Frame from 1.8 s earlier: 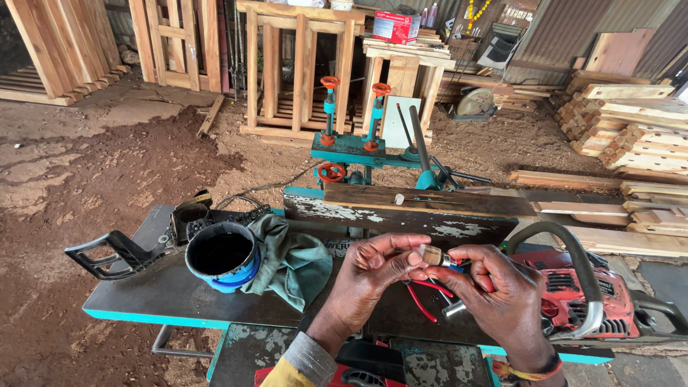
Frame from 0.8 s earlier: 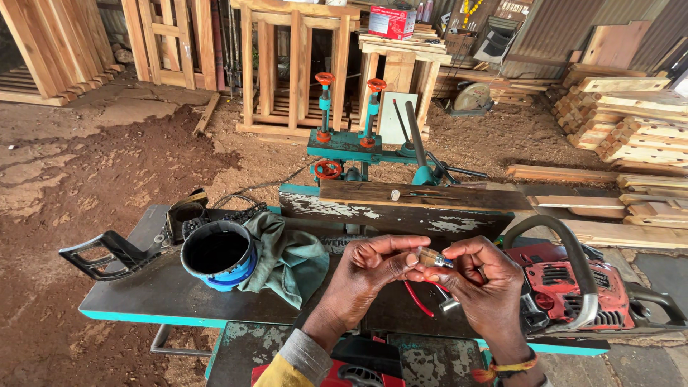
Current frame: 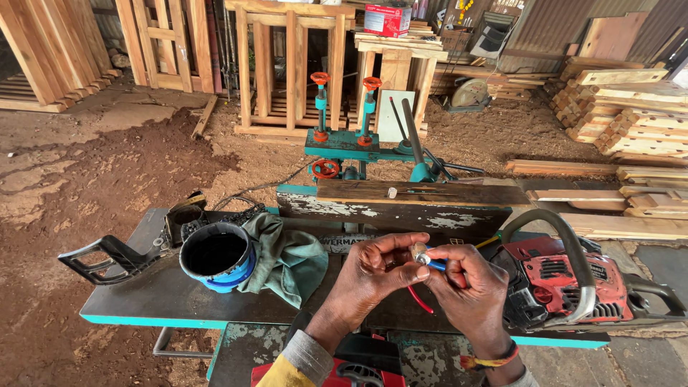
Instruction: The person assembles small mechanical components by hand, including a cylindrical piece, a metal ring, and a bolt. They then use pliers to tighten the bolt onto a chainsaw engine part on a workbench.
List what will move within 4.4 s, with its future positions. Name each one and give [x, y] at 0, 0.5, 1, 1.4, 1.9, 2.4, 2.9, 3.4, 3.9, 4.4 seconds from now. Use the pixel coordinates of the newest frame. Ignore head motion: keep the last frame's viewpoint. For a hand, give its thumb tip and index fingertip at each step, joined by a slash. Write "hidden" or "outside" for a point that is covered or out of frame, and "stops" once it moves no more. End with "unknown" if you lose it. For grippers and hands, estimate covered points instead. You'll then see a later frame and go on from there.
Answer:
small cylindrical fuel filter: [419, 254] [409, 249] [421, 257] [431, 272] [427, 283] [410, 253] [406, 253] [408, 256] [414, 263] [414, 267]
left hand: [425, 274]/[427, 241] [389, 247]/[418, 236] [412, 267]/[420, 246] [430, 283]/[433, 264] [432, 295]/[438, 274] [397, 252]/[408, 241] [389, 245]/[400, 239] [394, 246]/[401, 248] [399, 255]/[405, 255] [403, 262]/[407, 257]
right hand: [419, 267]/[433, 251] [430, 264]/[441, 240] [428, 271]/[431, 255] [445, 275]/[440, 281] [445, 283]/[446, 295] [431, 303]/[432, 301] [451, 276]/[442, 262] [438, 272]/[438, 254] [436, 274]/[430, 263] [432, 279]/[425, 266]

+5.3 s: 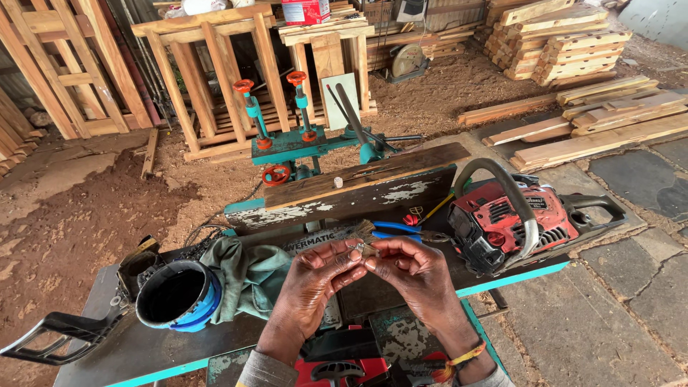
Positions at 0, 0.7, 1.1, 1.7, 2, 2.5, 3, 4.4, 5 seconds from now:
right hand: [374, 266]/[372, 249] [379, 264]/[376, 250] [379, 267]/[377, 247] [377, 270]/[374, 249] [376, 271]/[374, 249] [377, 271]/[375, 249] [377, 270]/[376, 248] [384, 264]/[381, 237] [380, 268]/[377, 243]

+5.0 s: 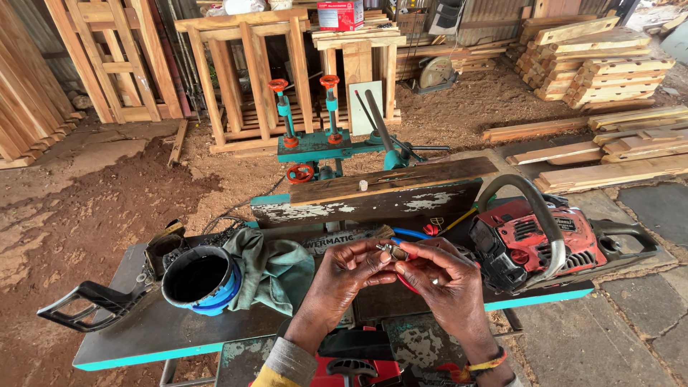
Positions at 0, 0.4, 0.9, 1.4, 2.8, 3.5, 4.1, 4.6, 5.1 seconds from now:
small cylindrical fuel filter: [396, 253] [397, 253] [392, 251] [395, 254] [390, 257] [396, 262] [397, 262] [398, 266] [402, 269]
small metal ring clip: hidden hidden hidden hidden [420, 258] [414, 265] [409, 266] [410, 259] [404, 259]
left hand: [384, 255]/[395, 246] [386, 255]/[397, 246] [383, 252]/[391, 247] [384, 256]/[391, 245] [384, 256]/[387, 249] [389, 265]/[395, 251] [389, 261]/[396, 254] [393, 265]/[397, 258] [397, 265]/[403, 260]
right hand: [402, 270]/[402, 245] [401, 267]/[401, 244] [396, 271]/[399, 246] [399, 273]/[401, 246] [433, 266]/[423, 259] [419, 275]/[415, 258] [415, 280]/[411, 258] [424, 269]/[426, 253] [418, 271]/[416, 254]

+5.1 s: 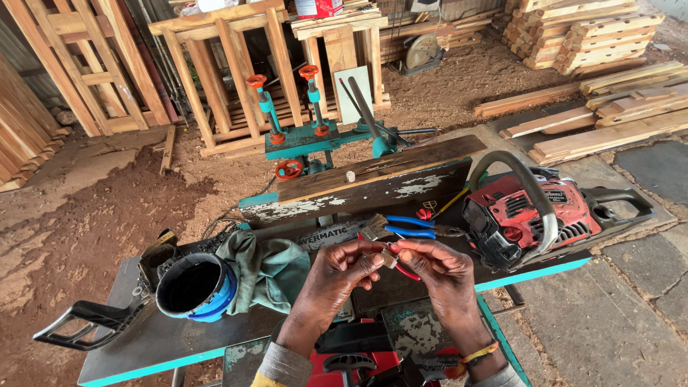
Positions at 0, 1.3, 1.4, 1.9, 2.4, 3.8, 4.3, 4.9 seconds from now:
small cylindrical fuel filter: [388, 259] [383, 252] [384, 253] [385, 260] [366, 266] [388, 260] stops
left hand: [381, 256]/[389, 249] [374, 251]/[380, 244] [374, 253]/[381, 244] [380, 257]/[386, 250] [389, 268]/[391, 260] [385, 257]/[388, 263] [391, 259]/[395, 256] [395, 263]/[397, 262]
right hand: [405, 259]/[401, 242] [402, 268]/[397, 250] [402, 269]/[397, 249] [400, 267]/[396, 254] [404, 270]/[401, 262] [407, 270]/[398, 247] [408, 261]/[404, 256] [412, 258]/[406, 255]

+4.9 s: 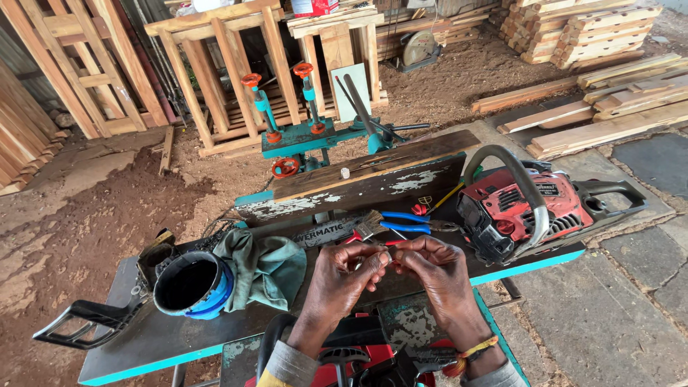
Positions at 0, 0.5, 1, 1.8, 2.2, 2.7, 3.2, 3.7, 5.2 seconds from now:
small cylindrical fuel filter: [381, 256] [376, 252] [384, 262] hidden hidden [387, 257] [392, 257] [403, 269] [401, 261]
small metal ring clip: [388, 248] hidden hidden hidden hidden hidden hidden [360, 238] [387, 256]
left hand: [386, 257]/[389, 257] [370, 243]/[376, 258] [394, 270]/[392, 261] [392, 270]/[392, 255] [382, 255]/[385, 250] [376, 256]/[389, 244] [381, 264]/[391, 247] [345, 263]/[352, 219] [380, 257]/[383, 250]
right hand: [404, 252]/[398, 250] [394, 253]/[390, 245] [404, 272]/[405, 256] [408, 263]/[400, 264] [411, 264]/[404, 250] [398, 265]/[400, 254] [404, 260]/[399, 250] [402, 267]/[394, 253] [416, 259]/[399, 252]

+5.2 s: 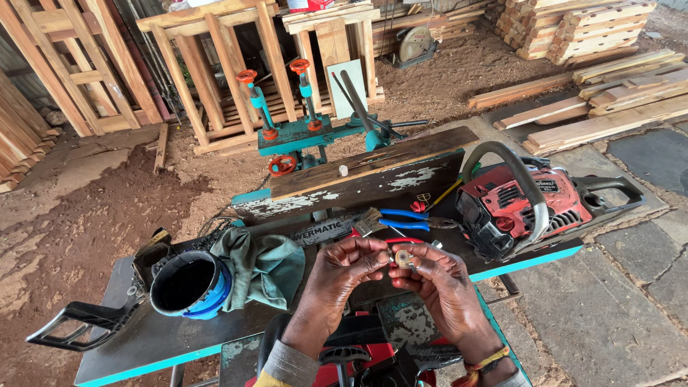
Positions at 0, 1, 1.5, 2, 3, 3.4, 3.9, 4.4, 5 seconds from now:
left hand: [382, 256]/[385, 248] [386, 253]/[390, 241] [392, 263]/[395, 241] [391, 268]/[395, 245] [402, 277]/[403, 251] [385, 258]/[389, 239] [388, 255]/[394, 243] [392, 265]/[392, 243] [403, 284]/[403, 249]
right hand: [419, 257]/[401, 250] [410, 263]/[408, 246] [411, 262]/[408, 246] [410, 274]/[410, 248] [414, 266]/[415, 255] [424, 271]/[417, 252] [412, 265]/[408, 255] [410, 263]/[402, 248] [409, 266]/[410, 261]

